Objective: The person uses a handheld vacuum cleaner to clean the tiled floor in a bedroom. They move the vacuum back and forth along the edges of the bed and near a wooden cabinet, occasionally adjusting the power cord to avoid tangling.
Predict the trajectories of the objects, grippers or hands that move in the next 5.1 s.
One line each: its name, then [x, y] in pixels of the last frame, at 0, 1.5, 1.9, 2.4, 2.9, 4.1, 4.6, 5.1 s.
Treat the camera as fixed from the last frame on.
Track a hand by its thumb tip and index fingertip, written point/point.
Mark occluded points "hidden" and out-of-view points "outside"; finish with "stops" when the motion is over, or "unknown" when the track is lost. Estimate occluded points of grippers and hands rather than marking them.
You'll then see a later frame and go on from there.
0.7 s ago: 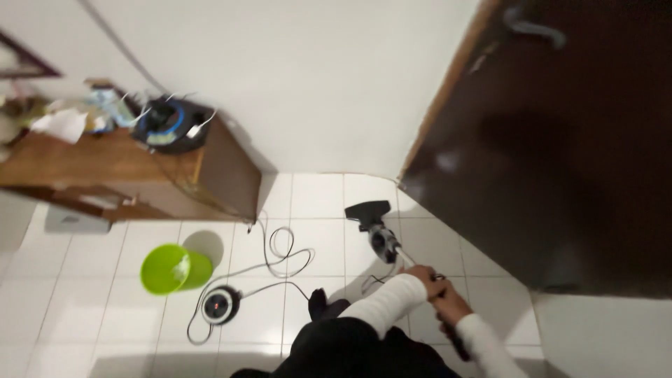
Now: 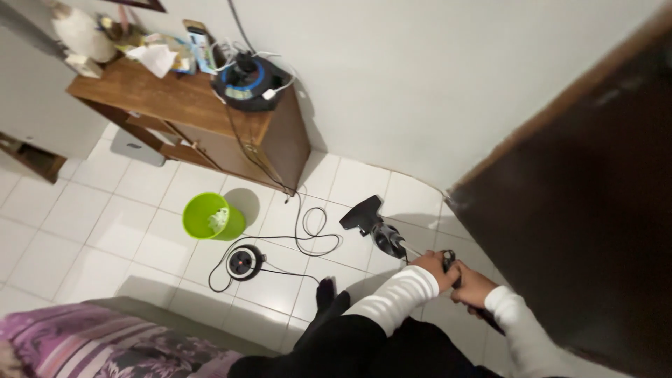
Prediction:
black stick vacuum cleaner: [390, 240] [339, 196] [375, 229] [369, 201] [365, 175] [395, 268] [421, 234] [405, 253]
left hand: [458, 265]/[440, 259] [393, 228]/[388, 221] [424, 258]/[418, 255] [406, 240]/[401, 237] [396, 212]/[392, 213] [408, 305]/[406, 305] [403, 272]/[410, 259] [385, 301]/[382, 288]
right hand: [456, 297]/[449, 277] [371, 241]/[387, 231] [401, 277]/[405, 268] [381, 257]/[392, 245] [369, 226]/[387, 218] [370, 317]/[387, 310] [372, 270]/[392, 274] [351, 298]/[371, 299]

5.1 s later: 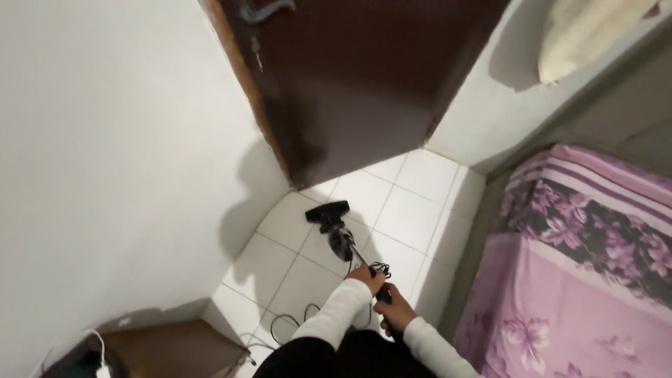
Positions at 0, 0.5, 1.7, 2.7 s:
black stick vacuum cleaner: [342, 244] [418, 313] [461, 274] [454, 272]
left hand: [382, 274]/[369, 273] [456, 353]/[434, 346] [468, 326]/[460, 305] [467, 330]/[459, 316]
right hand: [376, 308]/[379, 287] outside/[440, 364] [448, 335]/[467, 323] [437, 336]/[453, 327]

